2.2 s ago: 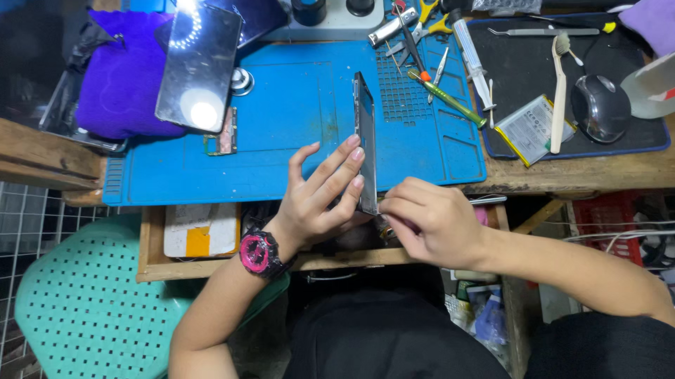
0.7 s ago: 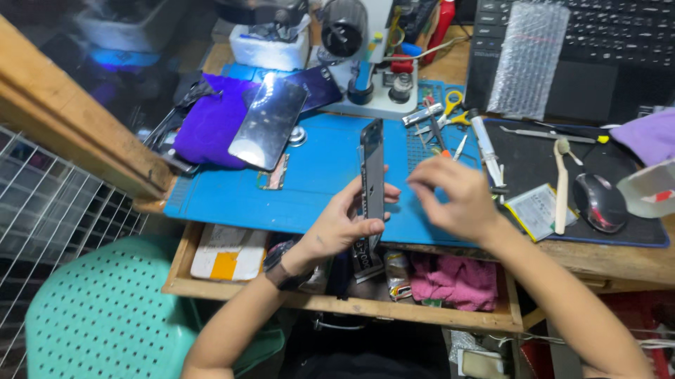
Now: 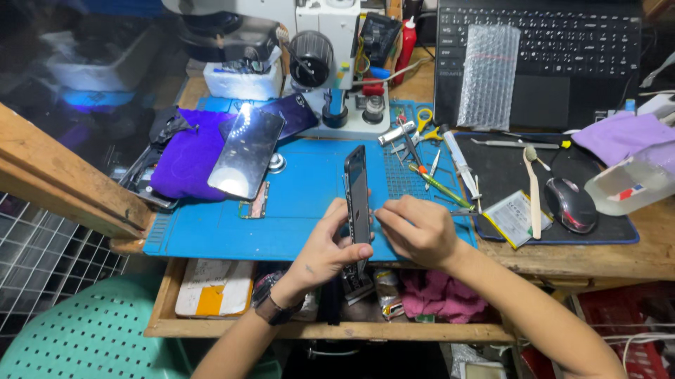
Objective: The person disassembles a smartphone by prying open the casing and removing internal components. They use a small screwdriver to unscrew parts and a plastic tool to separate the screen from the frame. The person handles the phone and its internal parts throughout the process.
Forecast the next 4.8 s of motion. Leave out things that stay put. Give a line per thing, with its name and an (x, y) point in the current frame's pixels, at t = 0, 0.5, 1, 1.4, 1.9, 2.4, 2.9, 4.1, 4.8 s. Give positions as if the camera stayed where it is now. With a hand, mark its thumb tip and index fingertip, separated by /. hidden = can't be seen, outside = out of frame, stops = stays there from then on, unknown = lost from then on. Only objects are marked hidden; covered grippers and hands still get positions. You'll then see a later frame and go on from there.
left hand: (372, 251)/(373, 199) (373, 253)/(373, 204) (375, 262)/(373, 212) (366, 269)/(371, 214) (377, 264)/(377, 216) (365, 271)/(366, 212) (373, 274)/(368, 207) (378, 278)/(371, 203) (369, 267)/(363, 200)
right hand: (384, 223)/(380, 212) (386, 240)/(376, 223) (386, 229)/(378, 213) (381, 236)/(372, 220) (385, 231)/(380, 216) (378, 232)/(373, 220) (384, 230)/(380, 221) (383, 242)/(378, 227) (376, 250)/(372, 235)

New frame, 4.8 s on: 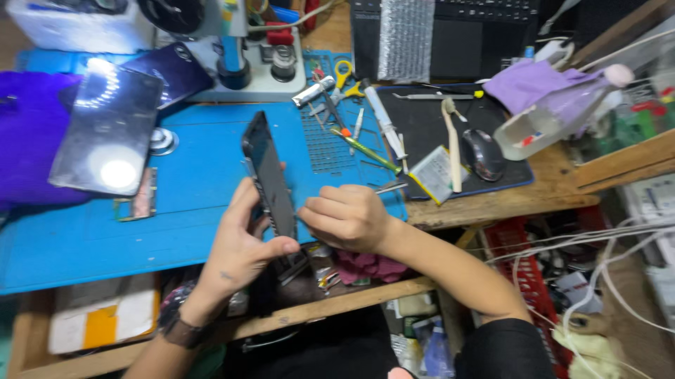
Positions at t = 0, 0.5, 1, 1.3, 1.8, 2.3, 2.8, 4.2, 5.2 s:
black smartphone with opened casing: (270, 181) (273, 176) (276, 175) (281, 176) stops
left hand: (303, 249)/(286, 173) (302, 236)/(287, 169) (304, 233)/(291, 173) (310, 232)/(292, 166) (310, 227)/(291, 163) (309, 221)/(293, 161) (310, 223)/(296, 168) (312, 234)/(289, 165) (314, 241)/(291, 165)
right hand: (309, 225)/(302, 211) (307, 214)/(298, 199) (310, 200)/(307, 190) (310, 199)/(305, 187) (310, 202)/(306, 191) (315, 220)/(314, 213) (309, 201)/(305, 189) (314, 224)/(310, 213) (318, 222)/(312, 213)

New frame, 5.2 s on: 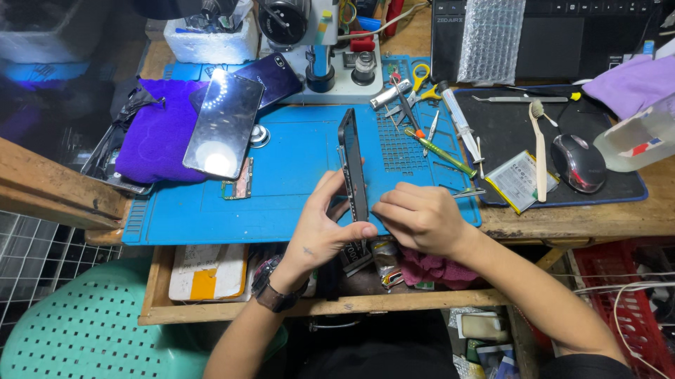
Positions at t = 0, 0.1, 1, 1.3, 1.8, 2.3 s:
left hand: (378, 235)/(362, 162) (378, 233)/(362, 161) (374, 234)/(359, 163) (375, 232)/(360, 166) (375, 230)/(364, 162) (378, 221)/(366, 159)

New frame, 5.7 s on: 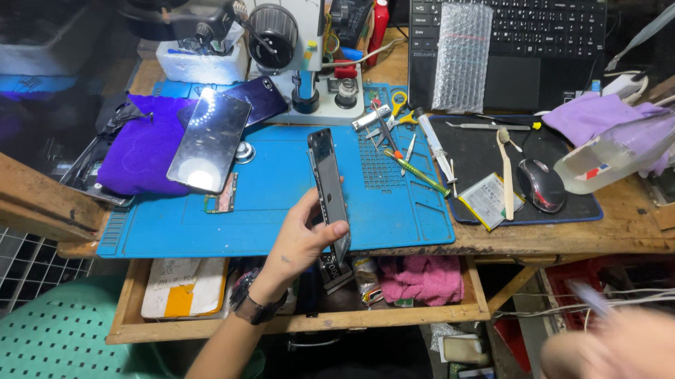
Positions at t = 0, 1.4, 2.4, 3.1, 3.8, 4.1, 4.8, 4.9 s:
black smartphone with opened casing: (329, 192) (342, 189) stops
thin silver metal hand tool: (591, 298) (444, 212) stops
left hand: (346, 226)/(342, 182) (363, 234)/(350, 185) (365, 235)/(350, 181) (365, 237)/(347, 180) (364, 242)/(347, 182) (367, 245)/(350, 181) (367, 250)/(349, 183) (368, 252)/(349, 183)
right hand: (572, 316)/(597, 320) (365, 224)/(360, 211) (367, 231)/(360, 216) (366, 228)/(361, 213) (363, 234)/(358, 219) (365, 232)/(360, 219) (364, 242)/(360, 230) (364, 243)/(359, 231)

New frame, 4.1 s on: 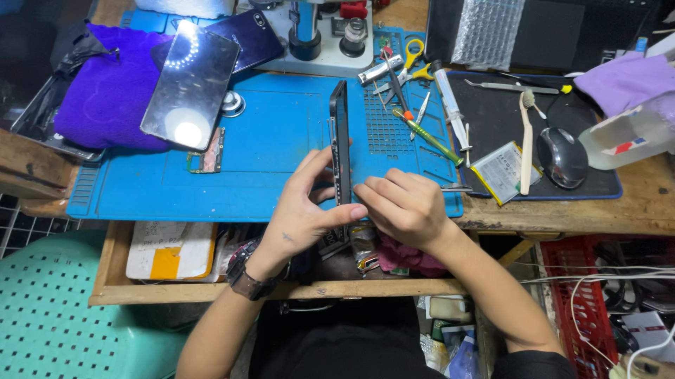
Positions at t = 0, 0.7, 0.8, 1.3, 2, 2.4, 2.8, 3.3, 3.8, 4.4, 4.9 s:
black smartphone with opened casing: (341, 151) (338, 154) (338, 154) (343, 161) (343, 162) (351, 183) (338, 180) (318, 183) (325, 166) (334, 166) (335, 167)
thin silver metal hand tool: (451, 189) (447, 187) (449, 185) (447, 194) (442, 200) (438, 202) (439, 190) (449, 174) (442, 167) stops
left hand: (366, 214)/(351, 143) (365, 220)/(349, 146) (366, 221)/(349, 145) (365, 231)/(346, 150) (364, 229)/(345, 147) (368, 248)/(349, 156) (366, 243)/(344, 154) (362, 233)/(319, 151) (369, 222)/(324, 139) (374, 216)/(331, 140) (376, 219)/(333, 143)
right hand: (364, 200)/(359, 185) (362, 210)/(358, 197) (362, 211)/(358, 198) (358, 211)/(356, 203) (356, 220)/(350, 203) (360, 218)/(348, 204) (355, 199)/(349, 189) (357, 177)/(358, 172) (355, 181)/(353, 176) (360, 189)/(356, 182) (360, 179)/(358, 174)

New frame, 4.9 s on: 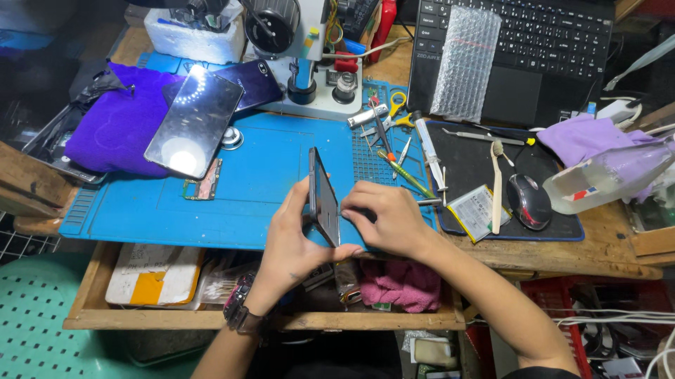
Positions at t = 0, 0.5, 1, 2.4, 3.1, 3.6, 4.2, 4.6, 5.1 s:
thin silver metal hand tool: (426, 202) (426, 197) (426, 203) (433, 212) (432, 213) (432, 212) (437, 221) stops
left hand: (361, 252)/(323, 178) (359, 250)/(323, 183) (361, 250)/(322, 182) (339, 256)/(330, 182) (340, 256)/(329, 185) (338, 254)/(331, 181) stops
right hand: (347, 213)/(345, 208) (349, 216)/(345, 209) (349, 217)/(344, 206) (350, 219)/(350, 215) (348, 219)/(347, 213) (349, 217)/(348, 213) (351, 227)/(351, 222) unknown

